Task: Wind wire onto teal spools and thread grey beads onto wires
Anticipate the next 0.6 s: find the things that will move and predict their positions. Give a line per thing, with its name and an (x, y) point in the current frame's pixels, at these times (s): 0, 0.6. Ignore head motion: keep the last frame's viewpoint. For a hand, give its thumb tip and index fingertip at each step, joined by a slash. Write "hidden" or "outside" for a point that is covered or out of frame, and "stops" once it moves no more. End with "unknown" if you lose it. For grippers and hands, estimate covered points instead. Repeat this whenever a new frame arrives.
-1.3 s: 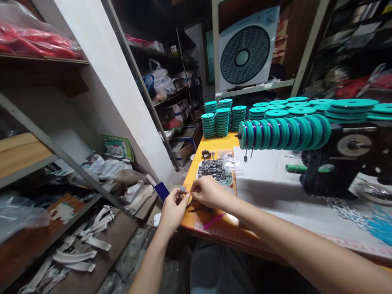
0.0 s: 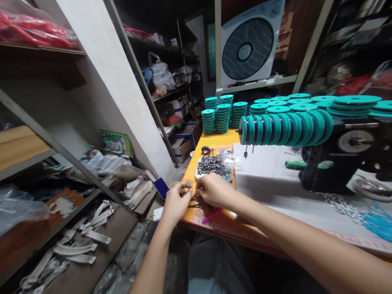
bunch of grey beaded wires: (186, 188) (167, 193)
left hand: (192, 185)/(190, 187) (179, 194)/(180, 192)
right hand: (193, 190)/(195, 186) (209, 197)/(211, 209)

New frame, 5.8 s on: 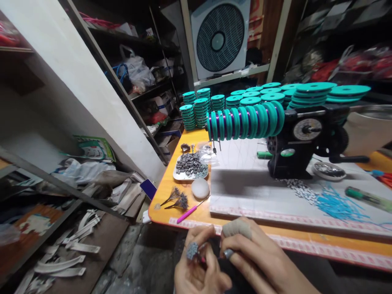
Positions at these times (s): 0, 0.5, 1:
right hand: (233, 252)/(225, 259) (239, 232)/(223, 232) unknown

